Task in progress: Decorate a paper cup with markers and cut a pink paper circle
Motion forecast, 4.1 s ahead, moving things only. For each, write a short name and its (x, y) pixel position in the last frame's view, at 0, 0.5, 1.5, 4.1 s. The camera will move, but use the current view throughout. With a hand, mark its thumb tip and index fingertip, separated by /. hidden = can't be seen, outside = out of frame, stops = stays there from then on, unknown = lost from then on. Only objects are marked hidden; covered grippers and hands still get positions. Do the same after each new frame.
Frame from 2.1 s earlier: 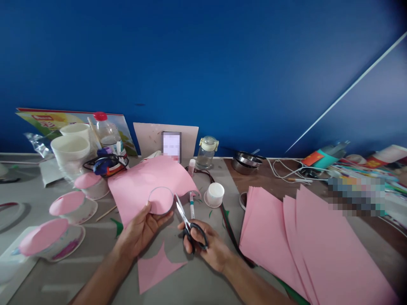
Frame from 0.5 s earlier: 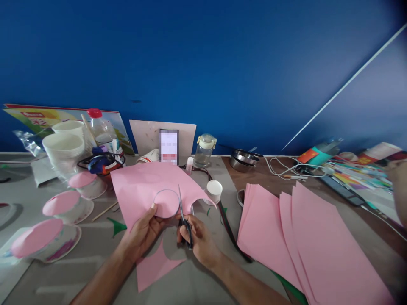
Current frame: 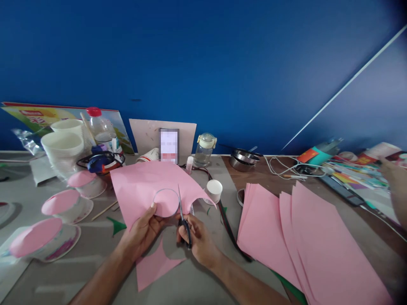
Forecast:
right hand: (176, 223)/(182, 229) (178, 222)/(182, 230) (178, 224)/(176, 226) (181, 232)/(177, 233)

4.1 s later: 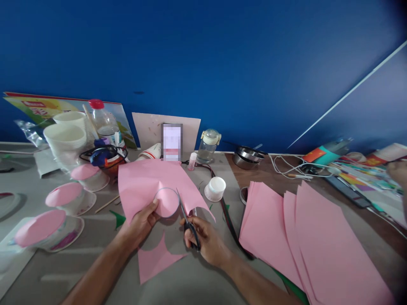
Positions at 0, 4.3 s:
black-handled scissors: (188, 223) (179, 228)
right hand: (183, 228)/(180, 228) (185, 239)/(180, 252)

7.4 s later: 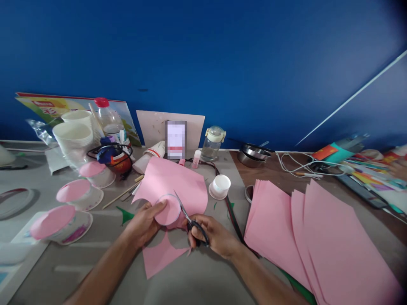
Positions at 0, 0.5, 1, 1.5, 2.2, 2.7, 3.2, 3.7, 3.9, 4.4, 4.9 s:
black-handled scissors: (190, 221) (190, 221) (189, 221) (188, 222) (187, 223) (185, 223) (184, 224) (183, 225) (183, 227) (181, 229) (185, 219)
pink paper sheet with traced circle: (170, 186) (171, 187) (170, 188) (170, 188) (171, 191) (171, 192) (171, 193) (172, 193) (172, 194) (172, 196) (177, 189)
small white paper cup: (220, 186) (220, 186) (220, 186) (220, 186) (220, 186) (221, 188) (224, 191) (225, 193) (227, 196) stops
right hand: (191, 227)/(182, 229) (190, 225)/(188, 234) (189, 227)/(184, 232) (186, 228)/(184, 232) (182, 231)/(181, 232) (182, 232)/(179, 234) (181, 235)/(178, 234) (180, 235)/(177, 234) (180, 235)/(177, 235) (180, 235)/(176, 238) (180, 224)/(177, 224)

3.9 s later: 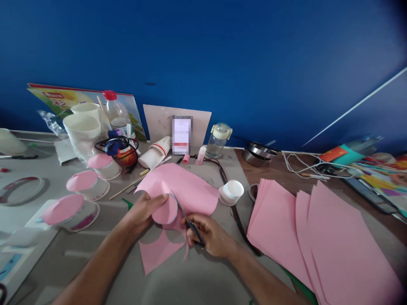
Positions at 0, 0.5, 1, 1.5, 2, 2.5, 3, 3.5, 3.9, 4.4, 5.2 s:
pink paper sheet with traced circle: (177, 188) (177, 191) (182, 184) (180, 183) (180, 184) (179, 186) (180, 188) (181, 188) (182, 190) (184, 192) (186, 192)
small white paper cup: (231, 192) (232, 193) (232, 194) (232, 194) (232, 194) (232, 194) (234, 197) (237, 198) stops
left hand: (171, 194)/(166, 203) (170, 196)/(162, 201) (168, 198)/(172, 198) (176, 194)/(176, 199) (175, 195)/(173, 199) (168, 189)/(169, 190) (171, 190)/(169, 195) (171, 195)/(168, 197) (171, 194)/(168, 197) (168, 194)/(164, 198) (167, 193)/(164, 196)
right hand: (184, 228)/(181, 228) (185, 228)/(180, 231) (185, 218)/(182, 218) (179, 221)/(177, 219) (181, 220)/(177, 216) (178, 222)/(179, 222) (182, 223)/(175, 219) (184, 221)/(176, 223) (182, 224)/(177, 224) (180, 226)/(181, 228) (179, 226)/(176, 226)

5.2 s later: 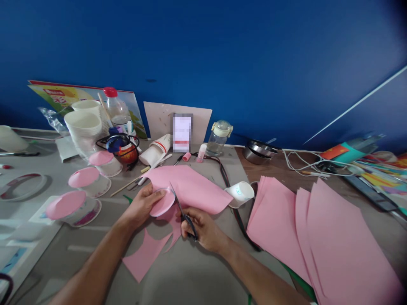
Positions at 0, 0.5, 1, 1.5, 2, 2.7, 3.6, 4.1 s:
pink paper sheet with traced circle: (186, 189) (187, 192) (189, 195) (191, 197) (193, 188) (190, 184) stops
left hand: (168, 190)/(165, 193) (168, 191)/(165, 194) (167, 194)/(165, 193) (166, 196)/(163, 195) (168, 198)/(163, 201) stops
right hand: (180, 221)/(177, 222) (180, 220)/(176, 223) (177, 227)/(177, 225) stops

